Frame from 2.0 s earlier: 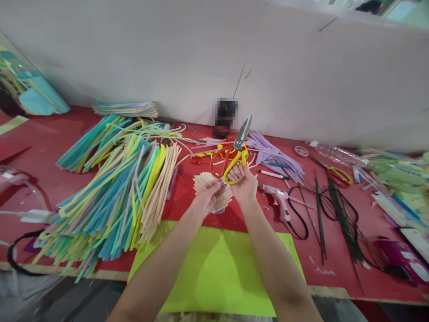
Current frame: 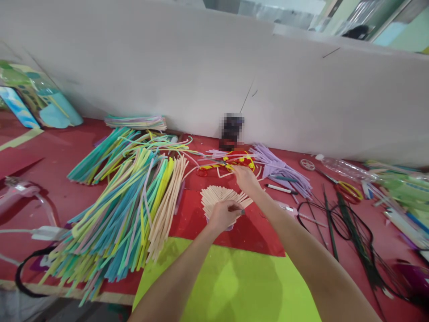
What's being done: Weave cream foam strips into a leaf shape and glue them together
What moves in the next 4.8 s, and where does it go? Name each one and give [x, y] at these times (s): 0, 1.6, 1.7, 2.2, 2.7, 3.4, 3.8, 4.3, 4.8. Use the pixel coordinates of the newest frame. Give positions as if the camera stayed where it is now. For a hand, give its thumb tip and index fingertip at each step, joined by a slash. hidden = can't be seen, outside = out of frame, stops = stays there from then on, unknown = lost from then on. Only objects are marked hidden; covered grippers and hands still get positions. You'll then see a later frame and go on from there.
bendable cream strip: [245, 203] [249, 204] [248, 205] [245, 204] [193, 175] stops
short cream strip: [225, 174] hidden hidden [242, 166] [260, 186] [262, 188] stops
left hand: [242, 212]/[243, 212] [247, 212]/[241, 212] [246, 210]/[241, 211] [242, 205]/[236, 204] [200, 181]/[197, 178] [186, 182]/[188, 185] [185, 187]/[189, 183] [191, 182]/[193, 186] [188, 190]/[192, 186]
right hand: [234, 170]/[228, 168] [224, 175]/[220, 177] [225, 174]/[221, 176] [244, 174]/[244, 172] [261, 193]/[259, 189] [260, 196]/[254, 196] stops

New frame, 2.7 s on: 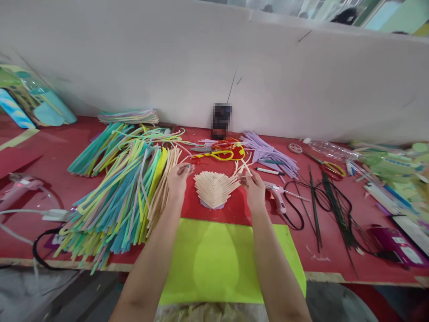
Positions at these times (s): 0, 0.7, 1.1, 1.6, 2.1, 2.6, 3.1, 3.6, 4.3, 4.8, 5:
bendable cream strip: [184, 161] [183, 161] [183, 161] [184, 161] [184, 161] [184, 162] [208, 179] [215, 177] [221, 181] stops
short cream strip: [246, 167] [247, 168] [248, 169] [248, 169] [248, 169] [248, 169] [230, 182] [225, 189] [231, 185] [243, 182] [247, 180]
left hand: [191, 166]/[189, 164] [179, 168]/[181, 171] [179, 173]/[182, 170] [183, 168]/[186, 172] [181, 176]/[185, 172] [181, 171]/[182, 169] [212, 179]/[214, 182] [210, 179]/[206, 176] stops
right hand: [247, 173]/[247, 170] [246, 175]/[242, 176] [247, 174]/[242, 177] [248, 174]/[242, 177] [247, 174]/[242, 177] [247, 175]/[241, 177] [228, 183]/[222, 179] [223, 188]/[218, 183] [227, 183]/[227, 182] [233, 179]/[229, 181] [242, 176]/[236, 180]

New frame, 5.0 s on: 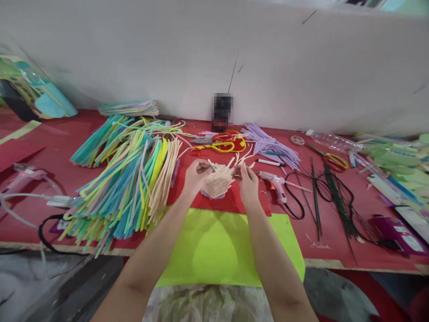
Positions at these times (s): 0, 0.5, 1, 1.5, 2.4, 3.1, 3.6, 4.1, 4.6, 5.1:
bendable cream strip: [224, 171] [224, 175] [222, 177] [204, 161] [190, 156] [192, 157] [204, 167] [210, 170] stops
left hand: [213, 169]/[208, 166] [215, 172]/[211, 168] [215, 174]/[212, 170] [193, 158]/[186, 157] [179, 156]/[173, 155] [183, 156]/[176, 155] [195, 164]/[191, 162] [201, 166]/[196, 163] stops
right hand: [242, 165]/[236, 170] [244, 165]/[246, 170] [255, 163]/[254, 167] [220, 188]/[224, 192] [199, 217]/[197, 218] [202, 205]/[200, 209] [245, 169]/[247, 174] [242, 168]/[243, 173] stops

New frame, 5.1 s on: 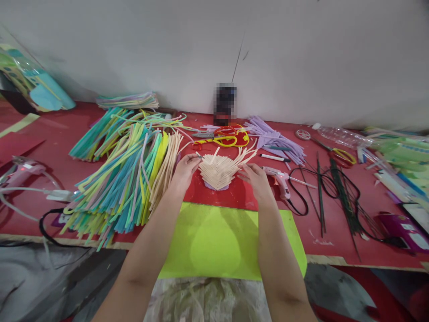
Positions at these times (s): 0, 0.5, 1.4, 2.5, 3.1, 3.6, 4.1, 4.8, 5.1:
bendable cream strip: [211, 164] [211, 163] [209, 163] [224, 170] [221, 176] [220, 186] stops
left hand: [201, 159]/[196, 158] [202, 159]/[196, 157] [201, 159]/[196, 156] [221, 169]/[217, 165] [218, 174]/[214, 168] [213, 182]/[208, 179] [220, 183]/[216, 183] [223, 184]/[220, 192] [223, 186]/[220, 195]
right hand: [243, 165]/[243, 167] [242, 165]/[242, 168] [245, 165]/[245, 168] [227, 169]/[229, 169] [231, 168]/[232, 172] [228, 178]/[229, 183] [225, 179]/[225, 183] [228, 180]/[225, 185] [229, 179]/[226, 185]

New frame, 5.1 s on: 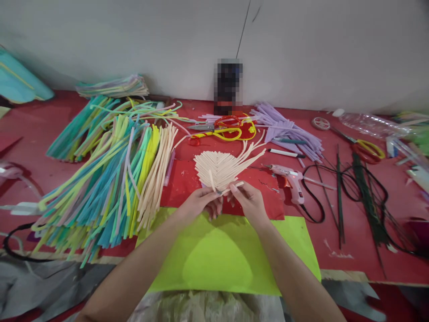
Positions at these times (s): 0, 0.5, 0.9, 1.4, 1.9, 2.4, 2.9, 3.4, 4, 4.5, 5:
left hand: [224, 194]/[220, 203] [223, 195]/[219, 202] [224, 195]/[219, 202] [226, 195]/[220, 203] [230, 200]/[223, 200] [222, 190]/[219, 194] [220, 189]/[216, 190] [215, 186]/[208, 185] [211, 181]/[207, 183] [202, 181]/[202, 181] [199, 183]/[200, 184]

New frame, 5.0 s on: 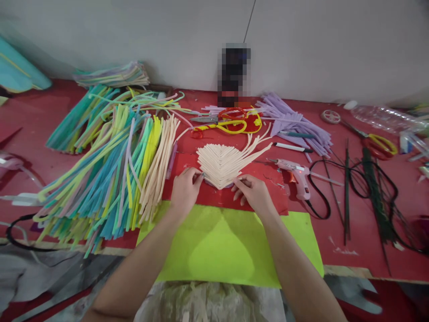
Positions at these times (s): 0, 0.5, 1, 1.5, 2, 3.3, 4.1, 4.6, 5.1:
left hand: [201, 177]/[202, 178] [202, 172]/[203, 173] [216, 179]/[215, 176] [215, 180]/[213, 178] [213, 175]/[209, 175] [205, 172]/[202, 169] [203, 173]/[203, 171] [204, 178]/[205, 176] [203, 178]/[205, 176]

